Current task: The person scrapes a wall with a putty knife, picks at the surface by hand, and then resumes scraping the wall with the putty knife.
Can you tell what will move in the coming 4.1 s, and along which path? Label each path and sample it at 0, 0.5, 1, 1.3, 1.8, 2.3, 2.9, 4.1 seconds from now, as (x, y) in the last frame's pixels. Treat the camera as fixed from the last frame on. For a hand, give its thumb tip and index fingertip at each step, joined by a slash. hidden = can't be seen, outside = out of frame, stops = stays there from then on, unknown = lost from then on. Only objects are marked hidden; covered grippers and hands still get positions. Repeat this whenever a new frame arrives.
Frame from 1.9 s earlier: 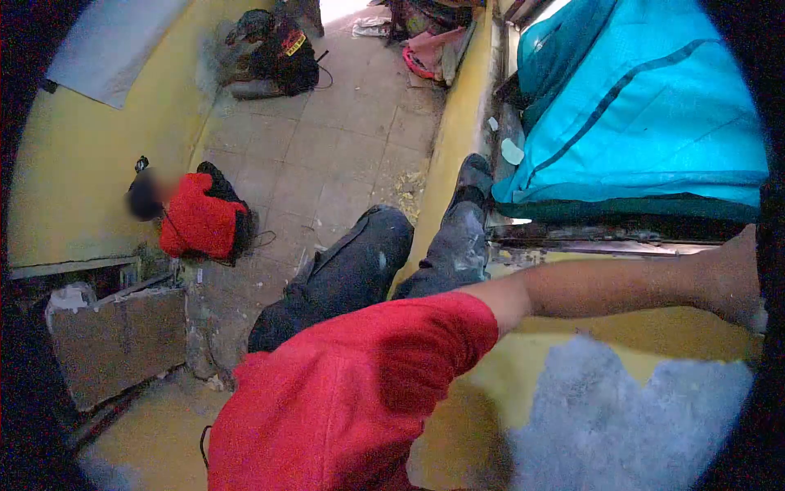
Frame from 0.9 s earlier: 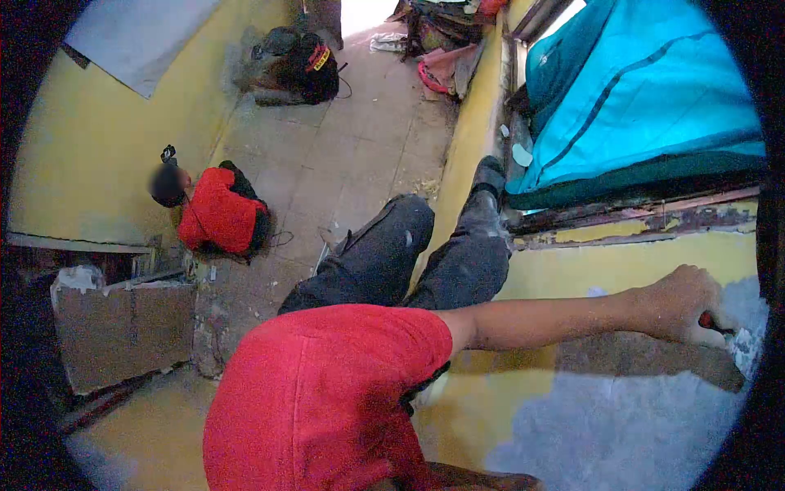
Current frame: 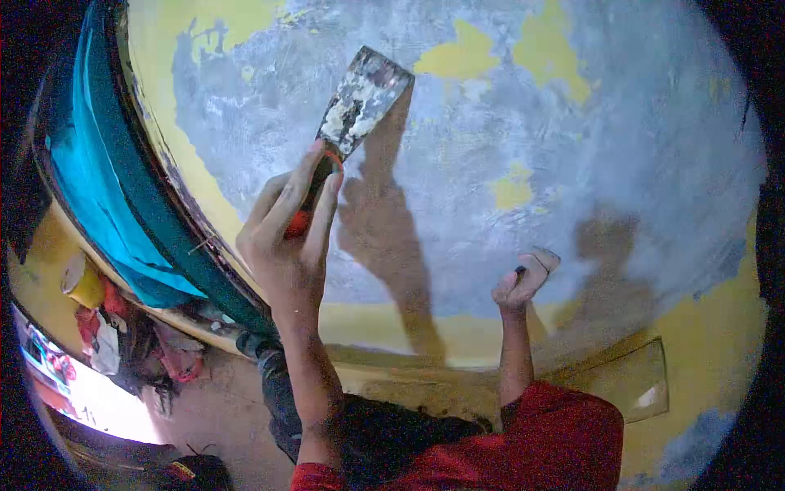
putty knife with orange and black handle: (342, 134) (357, 131) (360, 132) (362, 143) (363, 133) (369, 147) (371, 145) (375, 156)
left hand: (331, 184)/(315, 150) (340, 175)/(328, 141) (348, 178)/(336, 141) (352, 188)/(337, 155) (352, 179)/(338, 145) (359, 189)/(346, 156) (364, 188)/(347, 157) (368, 204)/(350, 170)

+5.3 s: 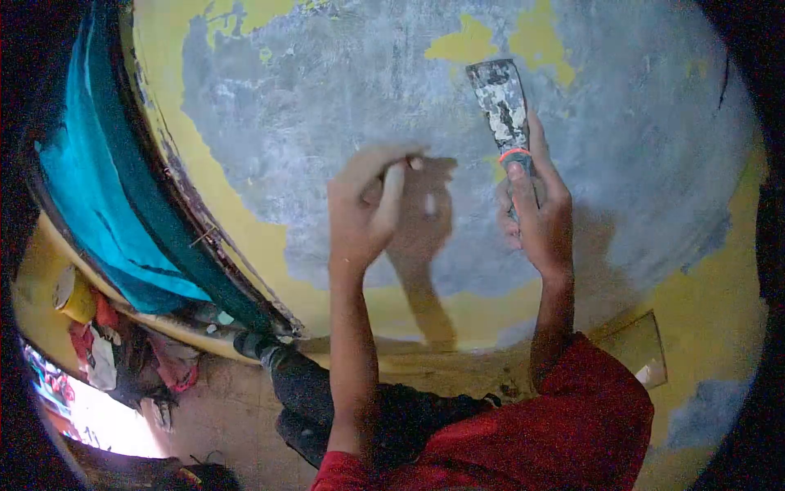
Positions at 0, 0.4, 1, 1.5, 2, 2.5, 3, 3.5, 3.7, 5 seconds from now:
putty knife with orange and black handle: (509, 133) (503, 129) (494, 134) (496, 136) (493, 132) (506, 120) (494, 115) (493, 111) (497, 109) (478, 113)
left hand: (394, 164)/(412, 150) (272, 203)/(285, 193) (310, 185)/(324, 174) (307, 183)/(320, 172) (324, 176)/(336, 167) (333, 171)/(347, 162) stops
right hand: (513, 165)/(528, 121) (507, 159)/(521, 115) (498, 153)/(515, 118) (495, 156)/(513, 124) (499, 152)/(510, 114) (517, 145)/(524, 105) (505, 142)/(517, 103) (504, 143)/(513, 101) (508, 136)/(515, 100) (489, 139)/(500, 99)

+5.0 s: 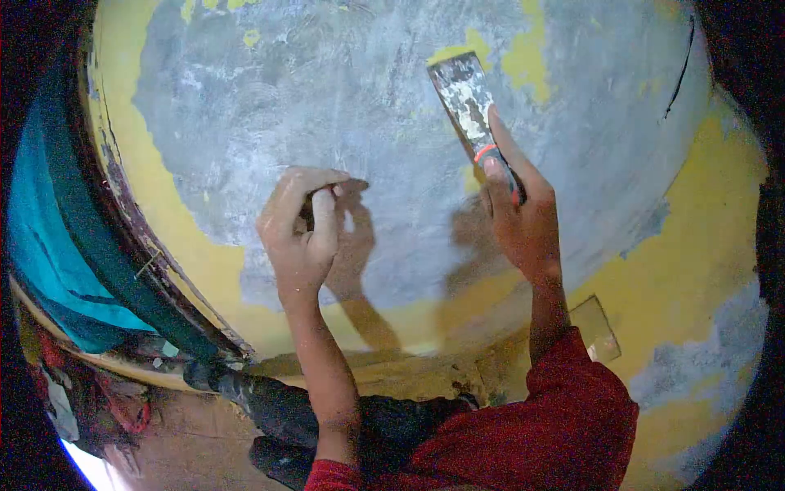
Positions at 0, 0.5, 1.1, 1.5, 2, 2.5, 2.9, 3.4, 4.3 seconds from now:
putty knife with orange and black handle: (477, 129) (478, 131) (480, 126) (483, 129) (492, 134) (490, 134) (491, 129) (493, 130) (465, 136)
left hand: (317, 188)/(335, 179) (317, 185)/(334, 177) (317, 184)/(334, 177) (322, 185)/(341, 177) (325, 186)/(345, 177) (328, 186)/(347, 179) (332, 190)/(351, 181) (327, 193)/(346, 184) (336, 197)/(353, 190)
right hand: (492, 157)/(496, 116) (491, 156)/(494, 119) (491, 152)/(497, 113) (496, 156)/(501, 118) (502, 162)/(509, 121) (502, 160)/(505, 120) (504, 165)/(508, 123) (505, 160)/(509, 120) (474, 161)/(485, 116)

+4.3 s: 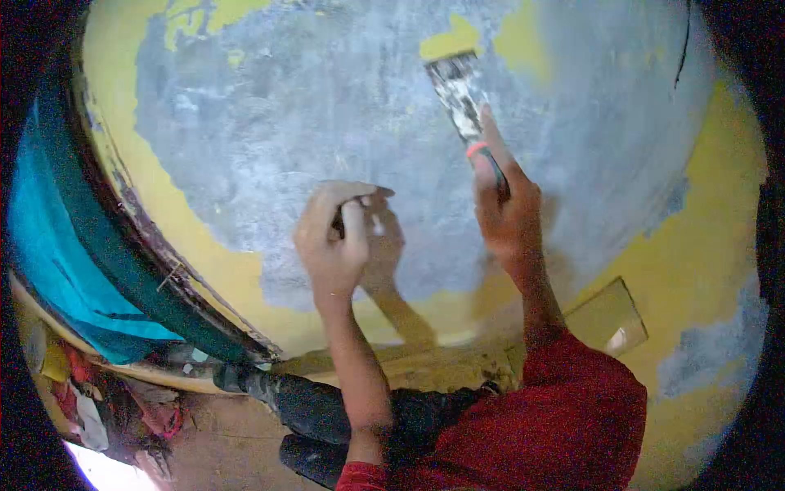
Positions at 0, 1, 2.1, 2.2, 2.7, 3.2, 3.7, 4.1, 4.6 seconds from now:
putty knife with orange and black handle: (469, 128) (492, 125) (497, 118) (493, 127) (494, 132) (490, 128) (494, 119) (493, 125) (501, 126)
left hand: (347, 199)/(363, 191) (386, 197)/(406, 190) (379, 200)/(399, 193) (384, 201)/(402, 193) (383, 199)/(402, 193) (386, 201)/(404, 195) (374, 198)/(394, 191) (381, 201)/(399, 194) (380, 200)/(399, 193)
right hand: (480, 152)/(488, 105) (496, 161)/(514, 110) (502, 150)/(513, 103) (501, 158)/(511, 112) (502, 156)/(509, 111) (504, 159)/(507, 117) (500, 146)/(505, 101) (507, 158)/(508, 109) (507, 154)/(513, 108)

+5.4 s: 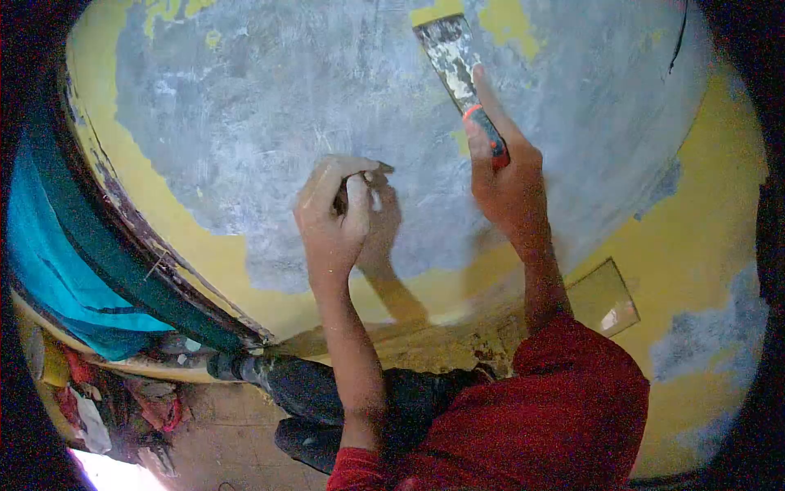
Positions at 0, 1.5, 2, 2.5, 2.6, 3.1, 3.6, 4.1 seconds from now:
putty knife with orange and black handle: (464, 93) (465, 108) (472, 83) (469, 99) (478, 111) (478, 111) (476, 126) (469, 150)
left hand: (352, 176)/(369, 169) (355, 168)/(372, 161) (363, 169)/(380, 162) (362, 172)/(378, 163) (364, 173)/(380, 164) (368, 170)/(388, 162) (372, 174)/(392, 167) (367, 169)/(386, 163)
right hand: (478, 130)/(481, 86) (471, 139)/(476, 94) (480, 118)/(481, 76) (479, 130)/(478, 89) (483, 139)/(480, 101) (482, 146)/(482, 108) (478, 158)/(474, 124) (464, 182)/(463, 162)

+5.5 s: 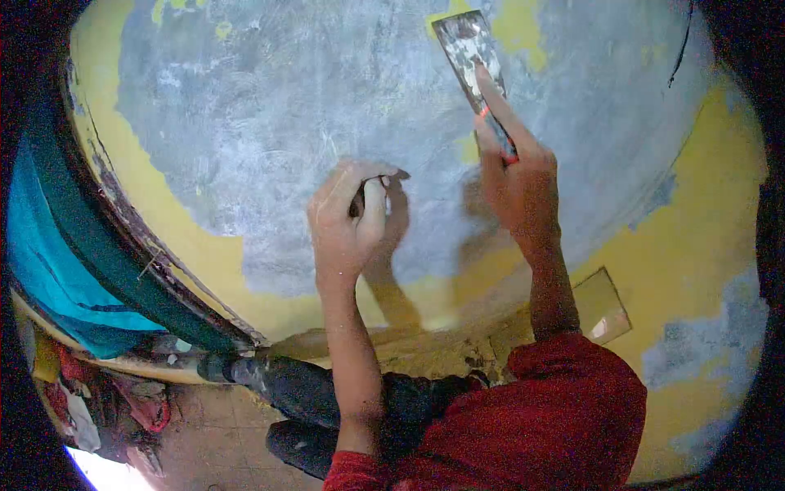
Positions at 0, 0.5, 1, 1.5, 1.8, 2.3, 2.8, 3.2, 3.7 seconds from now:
putty knife with orange and black handle: (478, 90) (471, 98) (463, 99) (461, 88) (463, 82) (472, 111) (480, 117) (481, 113) (520, 106)
right hand: (486, 123)/(486, 80) (480, 131)/(475, 89) (465, 129)/(460, 87) (467, 120)/(466, 78) (471, 119)/(470, 77) (473, 135)/(473, 95) (487, 148)/(486, 109) (490, 146)/(488, 109) (519, 137)/(522, 105)

